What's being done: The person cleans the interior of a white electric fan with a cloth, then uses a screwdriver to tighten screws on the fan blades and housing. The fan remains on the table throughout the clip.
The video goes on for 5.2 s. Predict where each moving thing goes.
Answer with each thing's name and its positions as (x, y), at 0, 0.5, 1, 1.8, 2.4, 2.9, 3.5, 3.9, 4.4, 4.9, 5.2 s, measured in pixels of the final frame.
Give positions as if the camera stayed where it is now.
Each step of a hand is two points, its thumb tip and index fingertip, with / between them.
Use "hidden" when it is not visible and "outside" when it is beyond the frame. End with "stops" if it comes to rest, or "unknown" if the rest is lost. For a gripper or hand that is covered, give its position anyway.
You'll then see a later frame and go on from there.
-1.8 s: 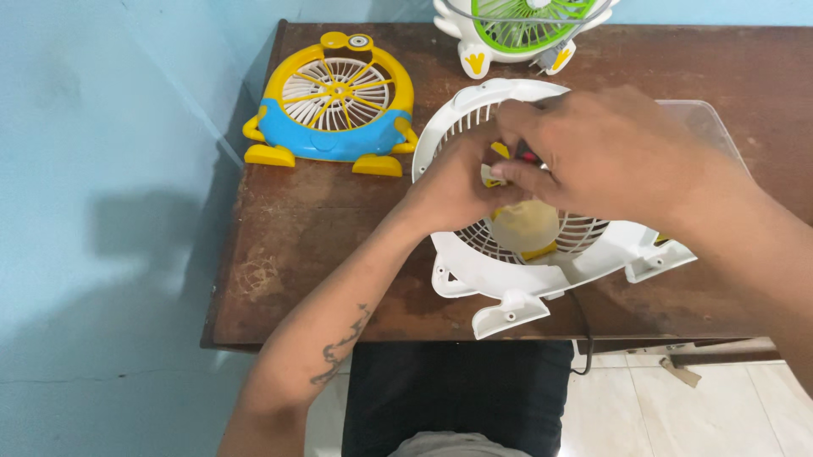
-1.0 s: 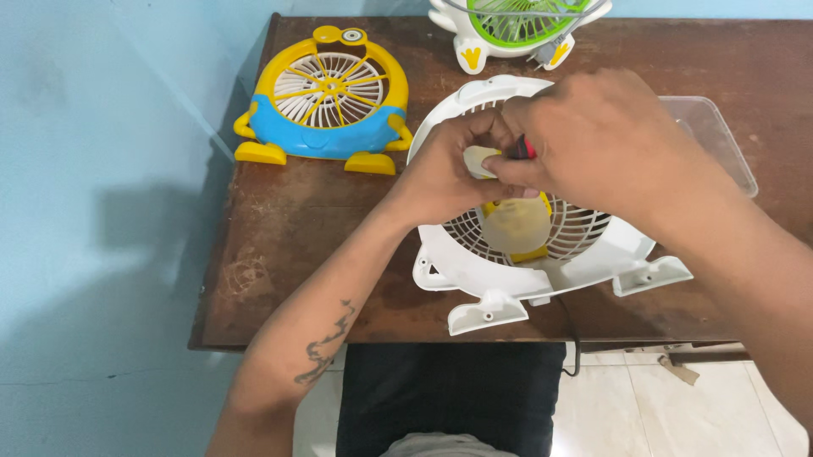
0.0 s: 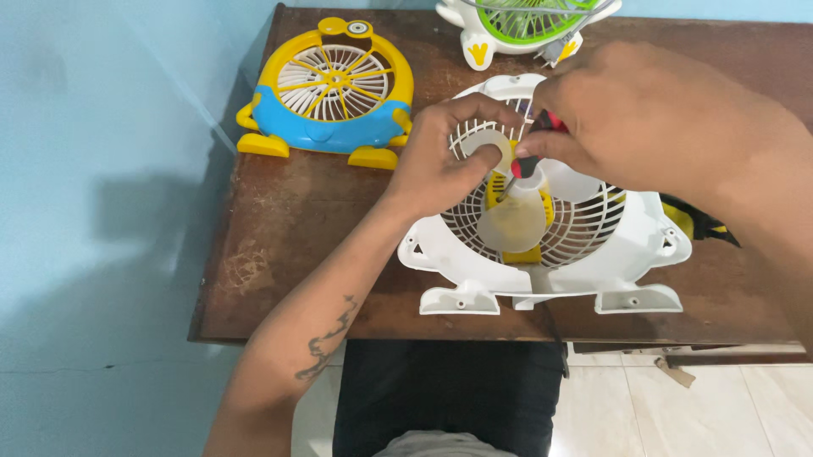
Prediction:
white fan housing with blades and yellow motor: (531, 197) (535, 199) (529, 198) (533, 202) (536, 201) (544, 202) (542, 195) (537, 130) (573, 130) (559, 119) (562, 118)
red and black screwdriver: (530, 155) (529, 151) (528, 148) (525, 146) (534, 159) (534, 175) (552, 162) (551, 196) (559, 207) (560, 183) (554, 186)
left hand: (490, 148)/(511, 125) (525, 171)/(519, 104) (537, 194)/(520, 79) (534, 196)/(523, 83) (510, 169)/(517, 99) (464, 141)/(446, 92) (458, 127)/(466, 101) (447, 121)/(450, 67) (475, 171)/(501, 107) (468, 188)/(497, 101) (468, 184)/(501, 108)
right hand: (536, 152)/(564, 124) (509, 154)/(540, 108) (521, 173)/(518, 141) (512, 172)/(543, 148) (539, 176)/(532, 142) (562, 193)/(533, 162) (545, 189)/(565, 155) (550, 228)/(579, 194) (557, 227)/(567, 213) (566, 210)/(573, 183) (553, 205)/(567, 178)

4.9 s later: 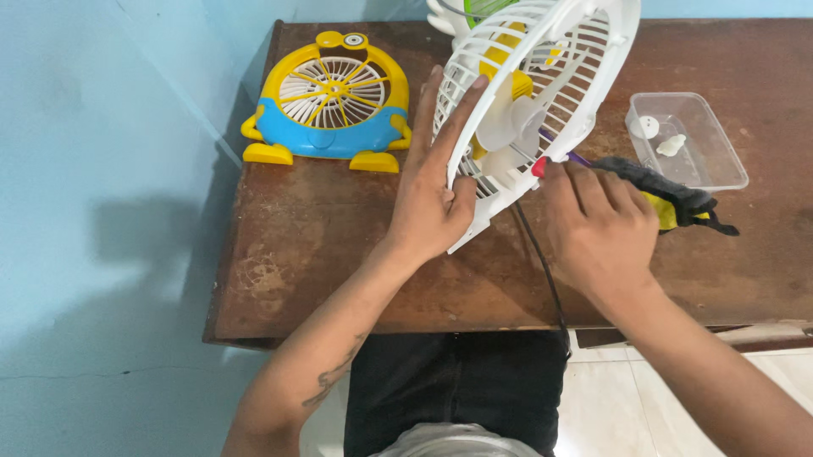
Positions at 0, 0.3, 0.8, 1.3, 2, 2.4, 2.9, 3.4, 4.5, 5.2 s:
right hand: (548, 193)/(552, 167) (537, 190)/(549, 164) (538, 196)/(545, 172) (548, 166)/(546, 173) (546, 177)/(547, 173) (545, 190)/(550, 162) (542, 169)/(539, 166) (556, 183)/(549, 166) (543, 189)/(539, 177) (557, 187)/(540, 161)

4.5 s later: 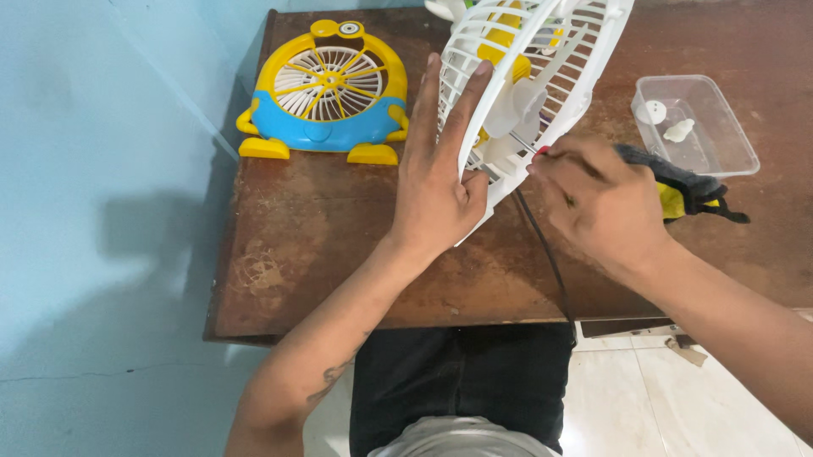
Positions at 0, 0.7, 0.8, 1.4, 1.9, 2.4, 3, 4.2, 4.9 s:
white fan housing with blades and yellow motor: (530, 89) (531, 90) (533, 88) (528, 94) (529, 89) (528, 87) (542, 103) (469, 162) (468, 161)
red and black screwdriver: (544, 152) (546, 149) (546, 148) (556, 153) (551, 158) (533, 155) (553, 164) (529, 96) (492, 99)
left hand: (463, 164)/(477, 83) (466, 166)/(476, 81) (465, 167)/(475, 81) (462, 165)/(473, 79) (461, 162)/(473, 77) (461, 161)/(471, 79) (454, 162)/(465, 77) (470, 102)/(496, 40) (508, 117)/(510, 48)
right hand: (550, 182)/(545, 169) (564, 179)/(547, 153) (562, 176)/(542, 152) (558, 163)/(554, 145) (539, 166)/(549, 152) (549, 178)/(545, 144) (546, 176)/(557, 158) (514, 105)/(533, 86) (484, 135)/(487, 101)

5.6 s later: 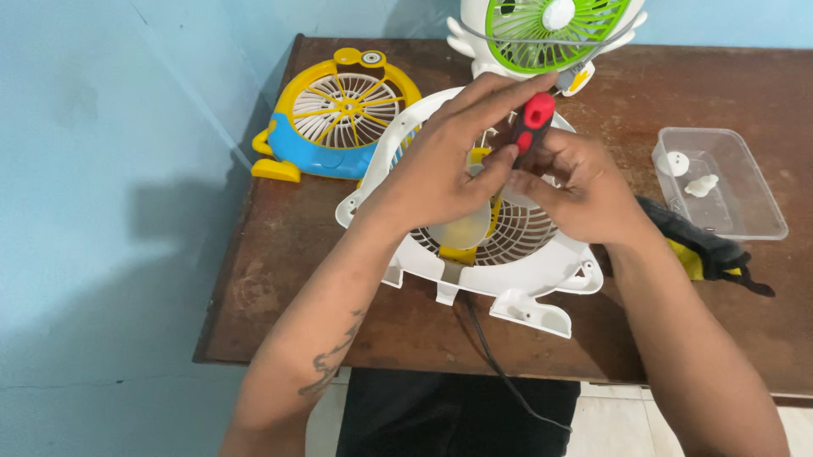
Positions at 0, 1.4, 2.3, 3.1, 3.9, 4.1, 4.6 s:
red and black screwdriver: (522, 142) (522, 166) (519, 174) (527, 167) (524, 166) (516, 167) (522, 171)
left hand: (509, 156)/(549, 77) (478, 247)/(503, 172) (466, 261)/(509, 173) stops
right hand: (505, 182)/(503, 155) (520, 152)/(546, 120) (537, 183)/(529, 152) (518, 140)/(554, 128) (519, 147)/(555, 135) (540, 180)/(503, 142) (520, 164)/(543, 145)

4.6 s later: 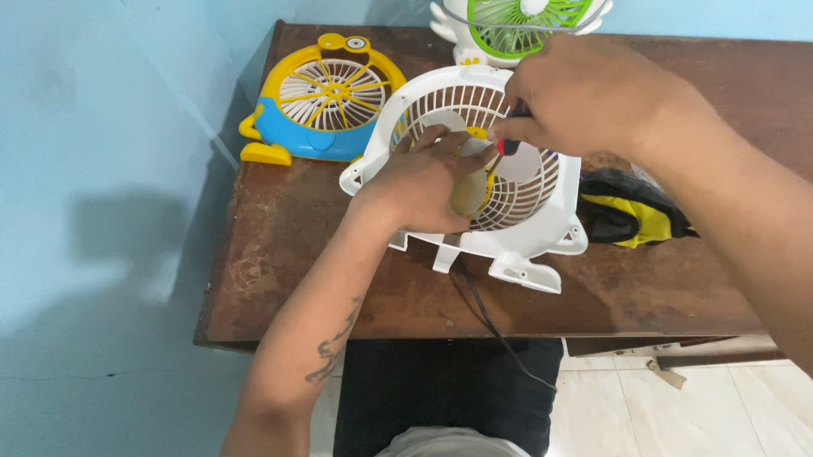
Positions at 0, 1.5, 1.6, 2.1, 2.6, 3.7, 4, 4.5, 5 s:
red and black screwdriver: (507, 143) (489, 150) (491, 134) (508, 138) (507, 136) (524, 140) (511, 138) (491, 143) (495, 140)
right hand: (506, 136)/(525, 120) (491, 145)/(491, 111) (506, 143)/(471, 111) (508, 129)/(527, 112) (527, 142)/(508, 119) (523, 132)/(548, 126) (535, 145)/(516, 129) (488, 130)/(503, 114) (518, 144)/(492, 123)

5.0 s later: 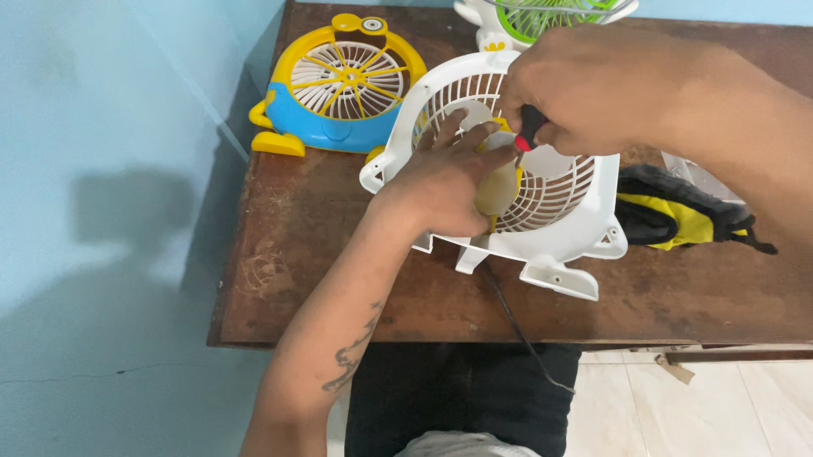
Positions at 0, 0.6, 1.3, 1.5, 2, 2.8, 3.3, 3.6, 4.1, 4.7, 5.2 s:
red and black screwdriver: (526, 137) (534, 141) (539, 148) (535, 148) (520, 142) (533, 146) (544, 140) (538, 140) (528, 163) (542, 152) (541, 138)
left hand: (476, 226)/(517, 147) (479, 229)/(516, 143) (479, 230)/(524, 140) (479, 231)/(525, 139) (478, 229)/(515, 147) (534, 177)/(520, 145) (537, 169)/(515, 154) (532, 170)/(520, 155) (520, 200)/(530, 132) (509, 199)/(523, 138) (507, 206)/(527, 142)
right hand: (552, 142)/(522, 118) (553, 152)/(522, 122) (546, 139)/(554, 129) (539, 137)/(563, 122) (532, 143)/(523, 131) (557, 155)/(535, 144) (541, 135)/(567, 119) (550, 152)/(525, 136) (542, 139)/(555, 121) (535, 143)/(568, 119) (571, 145)/(539, 130)

